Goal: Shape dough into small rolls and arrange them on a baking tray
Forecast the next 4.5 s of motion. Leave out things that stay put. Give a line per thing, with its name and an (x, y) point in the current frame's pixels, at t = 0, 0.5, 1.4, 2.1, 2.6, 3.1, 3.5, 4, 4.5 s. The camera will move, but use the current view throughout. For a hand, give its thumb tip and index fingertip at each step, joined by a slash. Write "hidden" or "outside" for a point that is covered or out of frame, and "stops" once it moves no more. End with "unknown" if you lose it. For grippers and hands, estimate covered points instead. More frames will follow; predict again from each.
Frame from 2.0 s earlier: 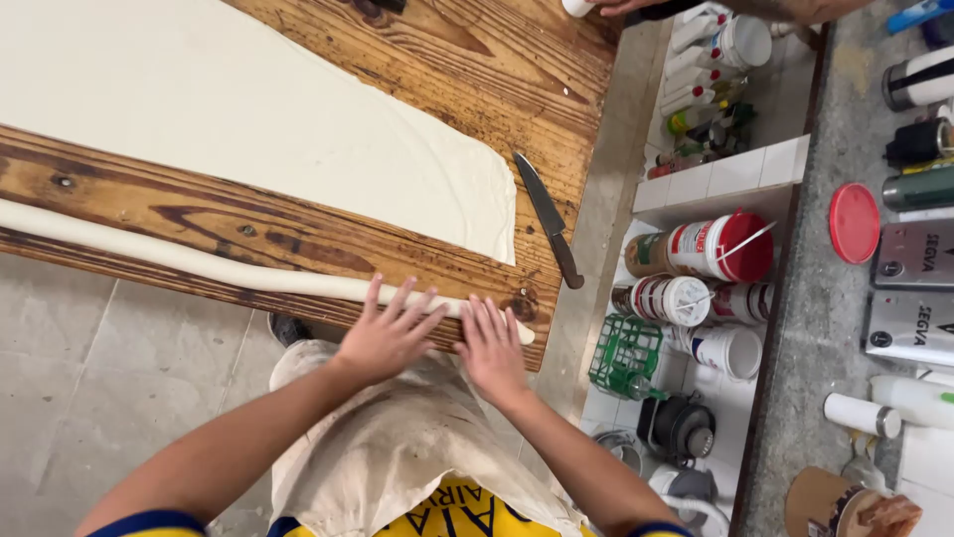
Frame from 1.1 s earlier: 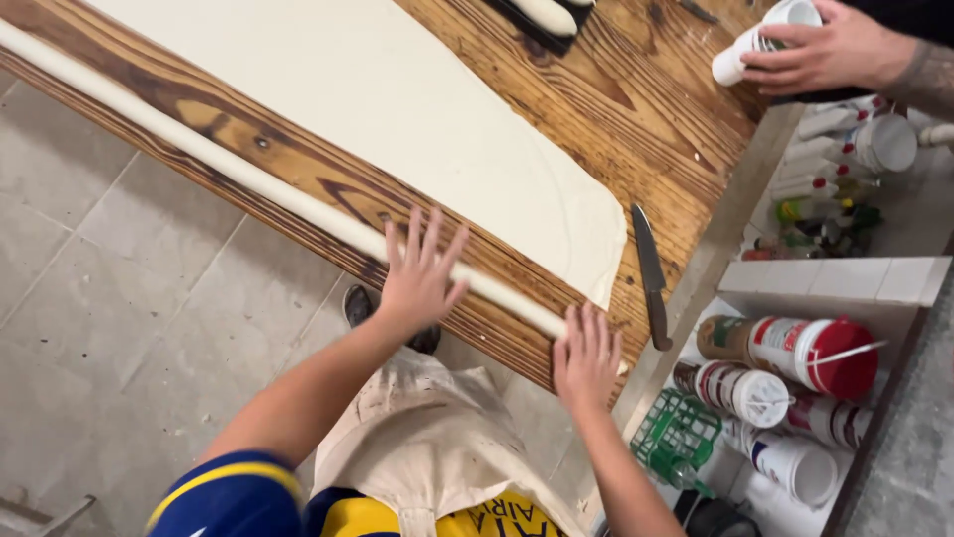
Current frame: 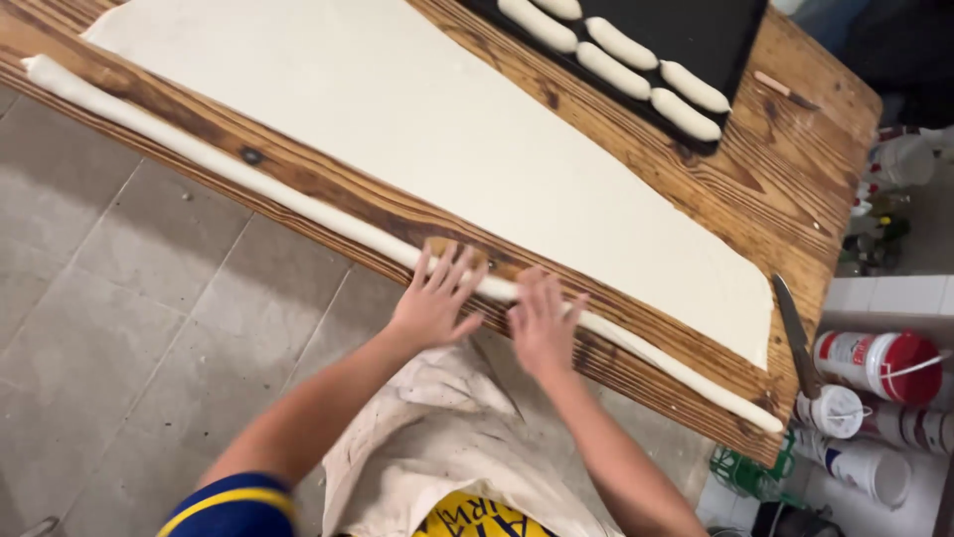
long dough rope: (395, 249) (387, 230) (309, 182) (280, 166) (281, 165) (202, 129) (125, 85) (41, 11) outside
left hand: (486, 318)/(492, 267) (365, 246)/(377, 204) (88, 112)/(88, 66) (3, 69)/(9, 23) (18, 80)/(29, 40) outside outside outside outside
right hand: (511, 309)/(519, 271) (403, 257)/(407, 217) (243, 192)/(265, 156) (152, 127)/(173, 96) (45, 90)/(53, 70) (26, 109)/(26, 102) outside outside outside

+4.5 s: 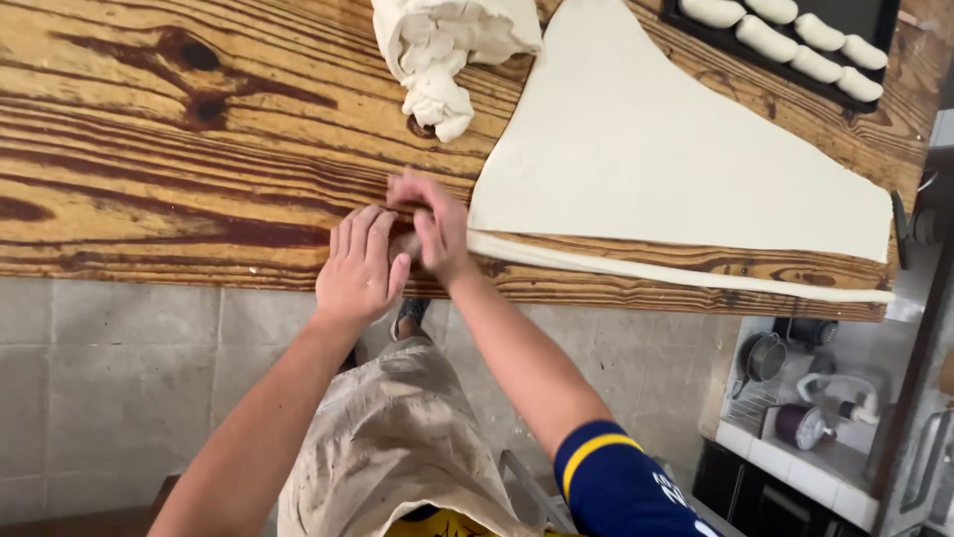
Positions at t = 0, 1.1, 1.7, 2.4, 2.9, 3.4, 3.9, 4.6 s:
long dough rope: (648, 272) (699, 279) (695, 274) (650, 287) (650, 280) (684, 277) (722, 282) (738, 286)
left hand: (407, 257)/(393, 213) (402, 245)/(387, 207) (403, 246)/(386, 206) (411, 251)/(410, 212) (391, 246)/(389, 233) (486, 257)/(489, 206) (525, 285)/(528, 243) (512, 289)/(498, 253)
right hand: (418, 210)/(389, 186) (415, 161)/(410, 126) (413, 162)/(404, 129) (417, 200)/(408, 170) (403, 180)/(379, 153) (559, 273)/(575, 234) (594, 287)/(607, 249) (661, 293)/(674, 261)

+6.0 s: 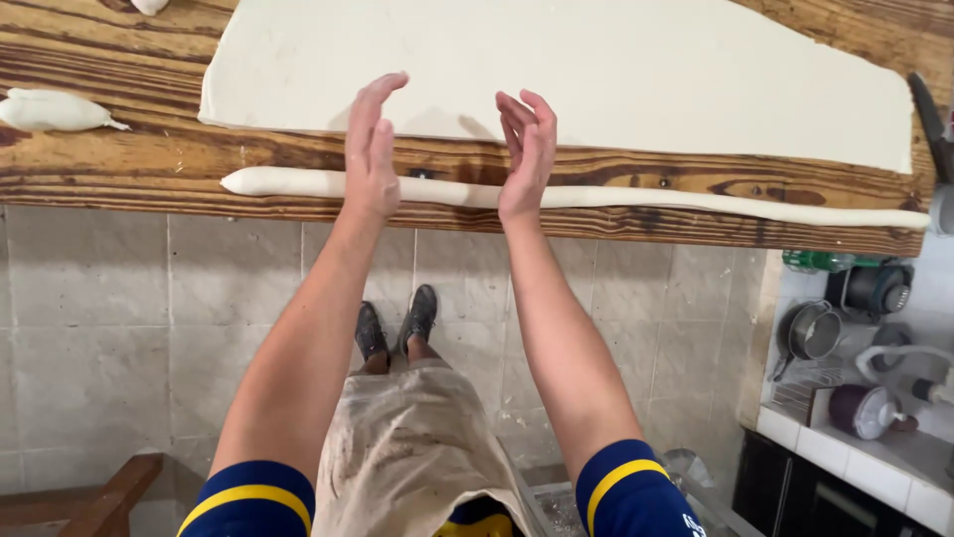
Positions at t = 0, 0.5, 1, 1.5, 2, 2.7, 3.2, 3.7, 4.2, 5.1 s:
long dough rope: (574, 195) (585, 178) (582, 193) (587, 173) (597, 194) (587, 196) (593, 183) (599, 179) (604, 189) (742, 196)
left hand: (384, 119)/(405, 80) (437, 141)/(424, 80) (433, 158)/(444, 136) (438, 114)/(435, 48) (442, 178)/(429, 133) (446, 181)/(430, 139) (432, 122)/(425, 80) (456, 129)/(438, 65) (442, 168)/(424, 120) (464, 196)/(463, 150)
right hand: (532, 126)/(519, 97) (504, 151)/(486, 123) (502, 159)/(507, 120) (489, 126)/(513, 70) (496, 184)/(503, 139) (507, 180)/(499, 147) (502, 136)/(511, 97) (506, 144)/(515, 106) (501, 172)/(507, 142) (500, 149)/(492, 114)

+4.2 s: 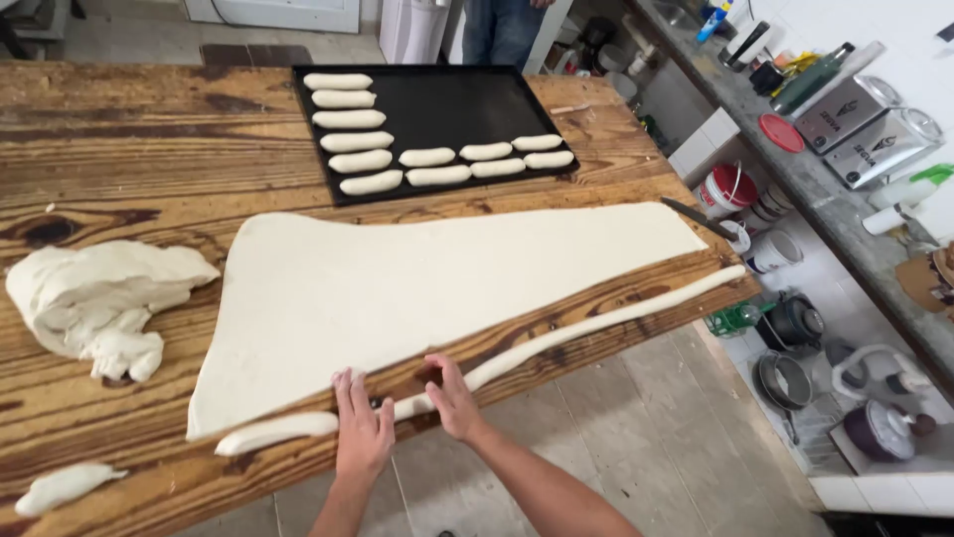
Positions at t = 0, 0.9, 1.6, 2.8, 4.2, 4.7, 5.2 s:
long dough rope: (507, 359) (599, 321) (589, 326) (632, 309) (618, 313) (628, 314) (625, 318)
left hand: (388, 400)/(363, 374) (416, 414)/(401, 380) (392, 409)/(388, 391) (573, 301)/(566, 281) (567, 299)/(550, 278) (583, 325)/(553, 297) (569, 320)/(555, 302)
right hand: (430, 383)/(428, 360) (423, 368)/(410, 347) (417, 363)/(412, 343) (607, 285)/(591, 280) (591, 293)/(583, 271) (596, 311)/(584, 288) (597, 303)/(584, 287)

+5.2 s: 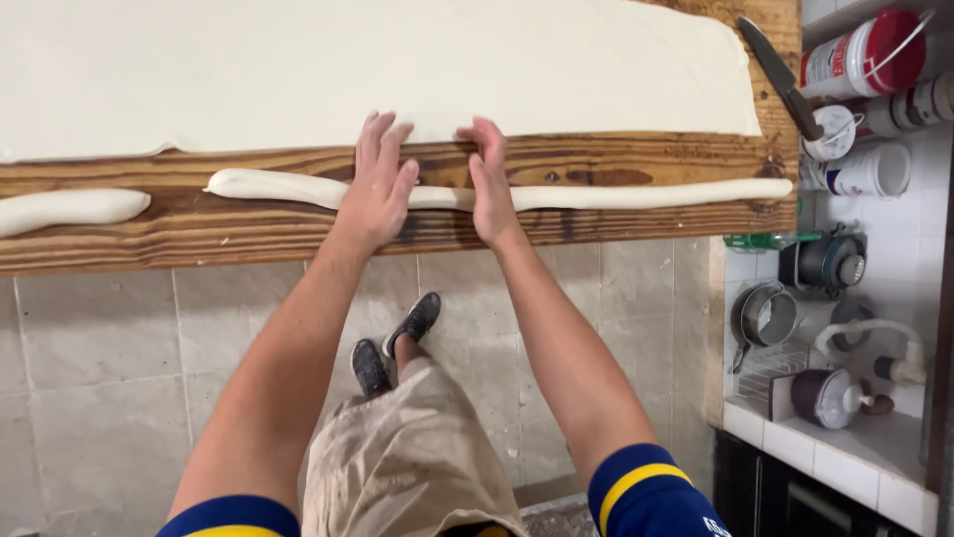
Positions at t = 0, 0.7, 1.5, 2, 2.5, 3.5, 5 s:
long dough rope: (514, 197) (515, 189) (532, 192) (535, 181) (530, 170) (773, 202) (672, 190)
left hand: (412, 167)/(410, 129) (407, 157)/(400, 121) (421, 190)/(387, 139) (411, 183)/(394, 138) (404, 133)/(394, 95) (590, 191)/(617, 189) (639, 206)/(631, 173)
right hand: (476, 156)/(476, 120) (478, 155)/(476, 122) (479, 191)/(480, 156) (470, 188)/(467, 156) (456, 151)/(461, 119) (665, 198)/(643, 153) (721, 214)/(720, 173)

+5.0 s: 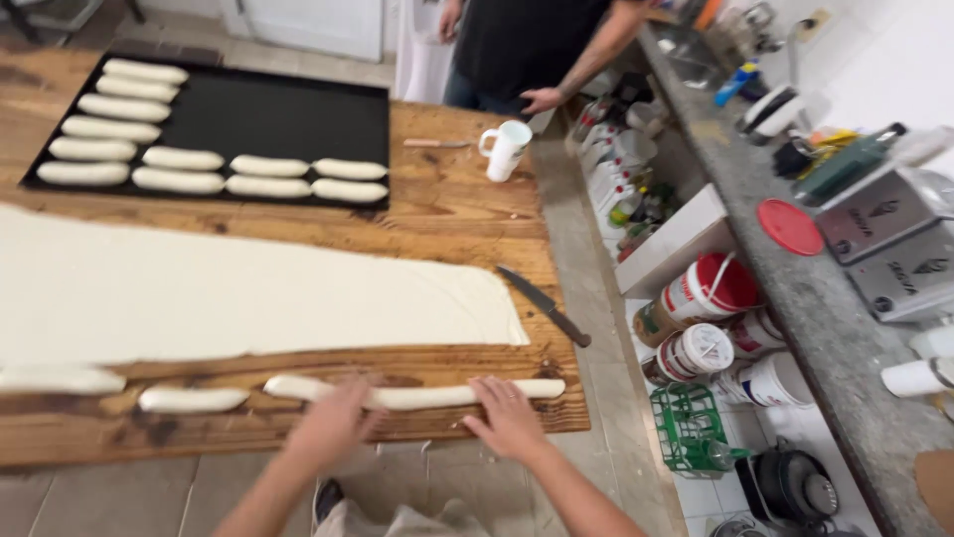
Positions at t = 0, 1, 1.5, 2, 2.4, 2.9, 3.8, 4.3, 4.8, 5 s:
long dough rope: (417, 397) (432, 394) (430, 399) (421, 401) (428, 399) (429, 380) (414, 395) (409, 394) (418, 381) (416, 381)
left hand: (383, 412)/(379, 384) (329, 413)/(318, 386) (322, 384)/(319, 380) (324, 422)/(313, 389) (327, 431)/(314, 411) (311, 414)/(312, 392) (304, 413)/(303, 383) (310, 415)/(299, 375) (380, 345)/(403, 319) (386, 358)/(402, 336)
right hand: (462, 416)/(468, 380) (520, 399)/(522, 369) (722, 289)/(726, 256) (860, 232)/(845, 214) (517, 412)/(521, 376) (557, 375)/(557, 361) (540, 403)/(533, 378) (536, 400)/(532, 368) (486, 351)/(469, 338) (463, 363)/(450, 352)

